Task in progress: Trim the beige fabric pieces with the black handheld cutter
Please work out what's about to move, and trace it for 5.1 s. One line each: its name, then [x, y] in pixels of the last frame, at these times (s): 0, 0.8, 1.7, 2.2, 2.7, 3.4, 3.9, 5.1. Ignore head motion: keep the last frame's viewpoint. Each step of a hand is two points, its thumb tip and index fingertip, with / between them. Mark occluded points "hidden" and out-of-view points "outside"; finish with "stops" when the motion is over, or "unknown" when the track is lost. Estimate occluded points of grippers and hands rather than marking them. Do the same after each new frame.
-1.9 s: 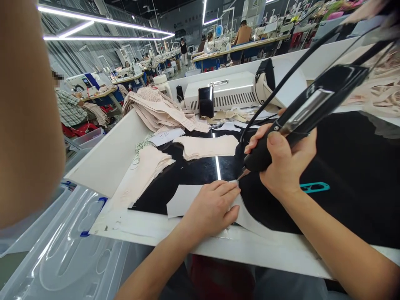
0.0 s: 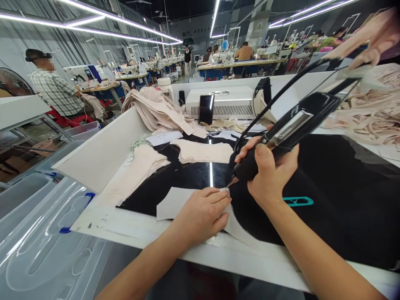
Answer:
black handheld cutter: [288, 133] [281, 134] [296, 132] [354, 141] [388, 176] [369, 175] [362, 169] [351, 167]
beige fabric piece: [209, 211] [209, 211] [209, 212] [206, 208] [193, 207] stops
left hand: [230, 212]/[235, 199] [231, 213]/[236, 200] [230, 213]/[235, 200] [230, 210]/[233, 207] [209, 205]/[213, 198] [246, 236]/[247, 229] [241, 235]/[244, 228] [241, 234]/[246, 227]
right hand: [255, 144]/[270, 141] [249, 146]/[263, 142] [259, 147]/[278, 141] [292, 161]/[318, 150] [309, 186]/[332, 175] [298, 190]/[320, 167] [296, 183]/[320, 160] [291, 182]/[311, 168]

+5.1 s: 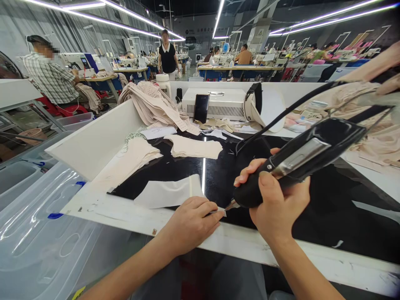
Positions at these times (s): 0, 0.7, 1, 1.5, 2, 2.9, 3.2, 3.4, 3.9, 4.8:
black handheld cutter: [299, 158] [315, 168] [310, 169] [293, 155] [294, 156] [297, 165] [305, 168] [303, 169] [301, 149] [281, 145]
beige fabric piece: [180, 195] [182, 196] [182, 196] [183, 200] [182, 199] [184, 197] [183, 196] [181, 195] [185, 193] [184, 215]
left hand: [220, 219]/[225, 214] [211, 217]/[214, 212] [209, 218]/[214, 213] [212, 223]/[217, 217] [211, 221]/[217, 217] [212, 219]/[219, 213] [208, 217]/[215, 214] [208, 216]/[214, 213] [192, 208]/[199, 205] [209, 212]/[223, 197]
right hand: [257, 170]/[274, 160] [264, 177]/[282, 160] [264, 179]/[283, 160] [250, 166]/[268, 151] [251, 168]/[271, 152] [250, 176]/[267, 158] [256, 177]/[275, 158] [258, 178]/[275, 158] [263, 160]/[278, 150] [246, 156]/[258, 152]

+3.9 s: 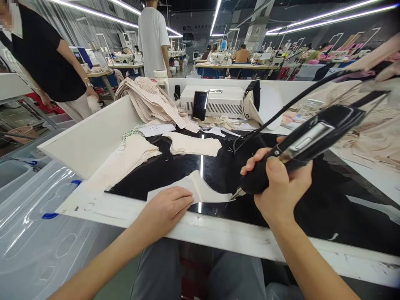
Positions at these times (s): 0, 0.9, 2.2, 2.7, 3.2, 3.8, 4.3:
black handheld cutter: [303, 143] [283, 139] [271, 152] [283, 144] [276, 160] [292, 155] [253, 133]
beige fabric piece: [184, 190] [184, 212] [178, 214] [189, 203] [186, 202] [185, 203] [183, 201]
left hand: [192, 205]/[199, 202] [209, 209]/[223, 194] [209, 209]/[220, 194] [189, 203]/[198, 203] [196, 185]/[206, 185] [194, 189]/[200, 189] [192, 188]/[196, 188]
right hand: [265, 155]/[279, 145] [248, 151]/[259, 147] [235, 167]/[246, 159] [246, 159]/[260, 141] [239, 174]/[252, 154] [252, 167]/[266, 146] [223, 145]/[236, 138]

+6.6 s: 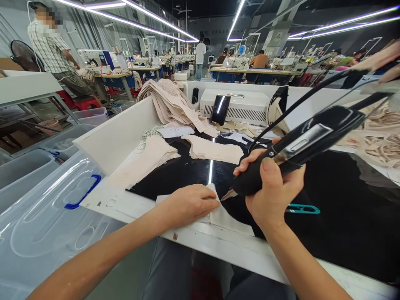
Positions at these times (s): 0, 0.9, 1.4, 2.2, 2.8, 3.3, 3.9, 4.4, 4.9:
black handheld cutter: [297, 146] [301, 156] [361, 185] [347, 169] [312, 164] [301, 158] [341, 140] outside outside
left hand: [214, 208]/[218, 207] [210, 209]/[218, 209] [227, 218]/[227, 218] [224, 230]/[228, 222] [224, 230]/[229, 221] [226, 231]/[229, 221] [208, 188]/[206, 189] [229, 179]/[223, 170] [203, 181]/[206, 198]
right hand: [260, 157]/[277, 150] [261, 164]/[278, 155] [303, 187]/[325, 168] [288, 177]/[307, 159] [270, 171]/[292, 159] [259, 165]/[279, 152] [288, 166]/[306, 144] [227, 229]/[217, 225] [205, 189]/[196, 183]

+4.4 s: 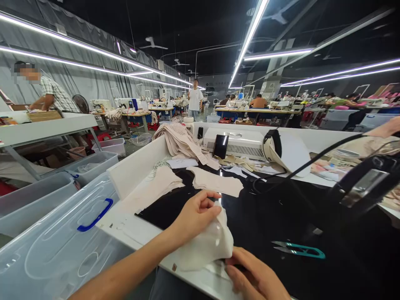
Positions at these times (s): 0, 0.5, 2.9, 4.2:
beige fabric piece: [208, 242] [205, 234] hidden hidden
beige fabric piece: hidden hidden [175, 198] [201, 259]
left hand: [223, 209]/[220, 200] [200, 207]/[205, 227] [175, 184]/[172, 188] [205, 229]/[214, 225]
right hand: [223, 259]/[216, 258] [202, 215]/[197, 210] unknown

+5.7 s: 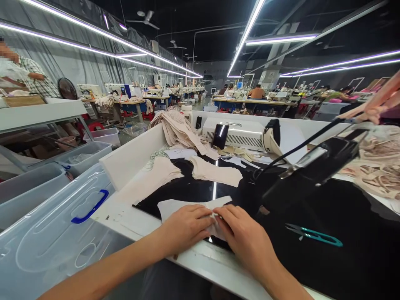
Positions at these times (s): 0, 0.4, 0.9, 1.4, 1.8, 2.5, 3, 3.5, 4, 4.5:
black handheld cutter: [309, 172] [309, 172] [318, 177] [325, 181] [302, 198] [283, 197] [286, 197] [286, 197] [286, 196] [289, 195]
left hand: [210, 235]/[216, 223] [210, 234]/[217, 221] [214, 232]/[219, 222] [226, 240]/[222, 238] [226, 237]/[226, 238] [228, 236]/[228, 238] [223, 237]/[226, 236] [222, 241]/[225, 234] stops
right hand: [220, 216]/[213, 214] [257, 234]/[248, 225] unknown

